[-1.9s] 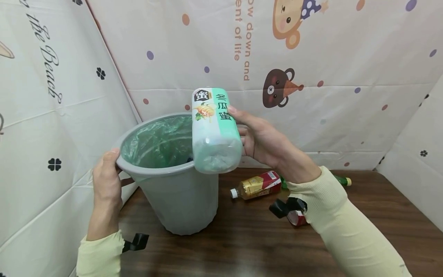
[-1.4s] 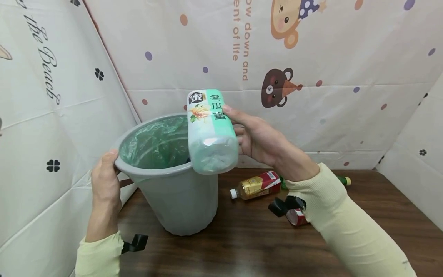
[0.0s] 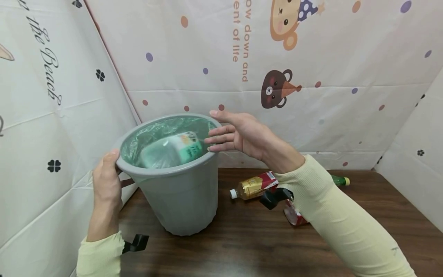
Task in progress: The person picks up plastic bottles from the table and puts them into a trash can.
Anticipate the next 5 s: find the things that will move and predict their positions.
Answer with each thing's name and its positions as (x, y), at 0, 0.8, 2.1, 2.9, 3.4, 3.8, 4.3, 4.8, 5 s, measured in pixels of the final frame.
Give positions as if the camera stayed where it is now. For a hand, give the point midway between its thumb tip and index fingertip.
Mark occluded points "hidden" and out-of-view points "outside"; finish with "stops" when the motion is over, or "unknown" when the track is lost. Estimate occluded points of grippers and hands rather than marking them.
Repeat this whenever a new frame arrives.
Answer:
right hand: (214, 113) (216, 116) (235, 133) (251, 152) (256, 163) (259, 173) (265, 178) (271, 182) (273, 186)

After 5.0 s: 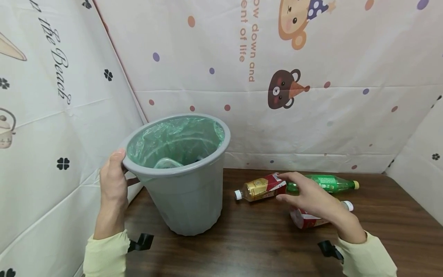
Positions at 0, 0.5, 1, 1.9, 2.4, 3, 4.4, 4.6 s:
bottle with red and gold label: (315, 217) (315, 217) (315, 217) (315, 213) (315, 213) (313, 210) (292, 194) (289, 193)
right hand: (279, 188) (295, 195) (304, 204) (312, 212) (312, 212) (309, 207) (293, 184) (289, 181)

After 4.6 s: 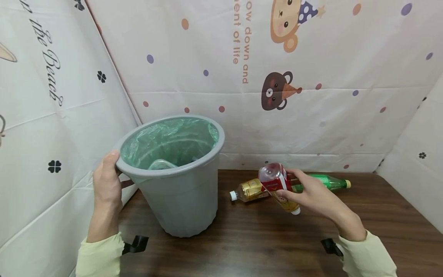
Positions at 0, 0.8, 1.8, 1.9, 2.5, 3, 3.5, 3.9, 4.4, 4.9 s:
bottle with red and gold label: (280, 188) (260, 171) (255, 161) (256, 160) (252, 157) (248, 146) (238, 134) (231, 129) (222, 125) (217, 125)
right hand: (283, 180) (266, 165) (267, 150) (266, 149) (267, 143) (263, 134) (255, 123) (247, 119) (237, 116) (232, 117)

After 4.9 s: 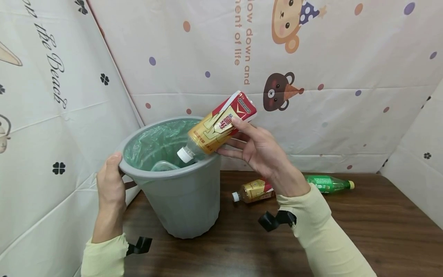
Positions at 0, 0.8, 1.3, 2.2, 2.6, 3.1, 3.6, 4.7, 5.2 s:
bottle with red and gold label: (219, 126) (203, 142) hidden hidden hidden hidden hidden hidden hidden
right hand: (234, 118) (231, 124) (235, 127) (244, 135) (253, 139) (269, 145) (276, 152) (288, 158) (303, 158)

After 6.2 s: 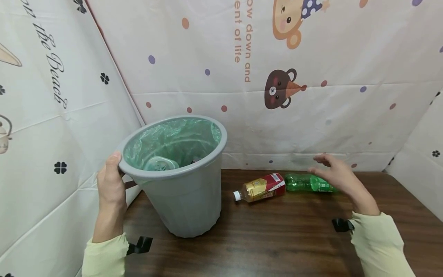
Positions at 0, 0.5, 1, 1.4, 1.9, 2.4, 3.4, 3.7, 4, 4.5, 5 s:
green soda bottle with yellow cap: (319, 183) (319, 183) (319, 183) (320, 182) (321, 184) (321, 183) (315, 174) (314, 174) (314, 173) (309, 172) (306, 171)
right hand: (314, 164) (314, 173) (310, 179) (310, 182) (313, 184) (313, 183) (315, 172) (316, 167) (318, 162) (317, 160) (316, 157)

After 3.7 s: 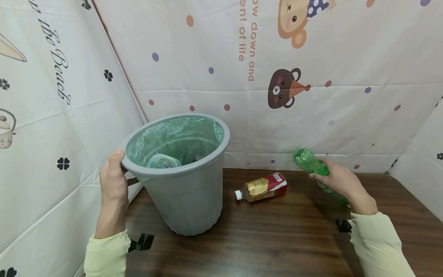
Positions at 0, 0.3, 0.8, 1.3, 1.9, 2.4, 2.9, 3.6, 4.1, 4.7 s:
green soda bottle with yellow cap: (320, 175) (320, 173) (316, 172) (312, 172) (306, 171) (298, 172) (291, 169) (274, 165) (264, 163) (255, 160)
right hand: (319, 168) (321, 162) (320, 160) (319, 158) (311, 158) (306, 156) (303, 153) (285, 151) (274, 148) (267, 139)

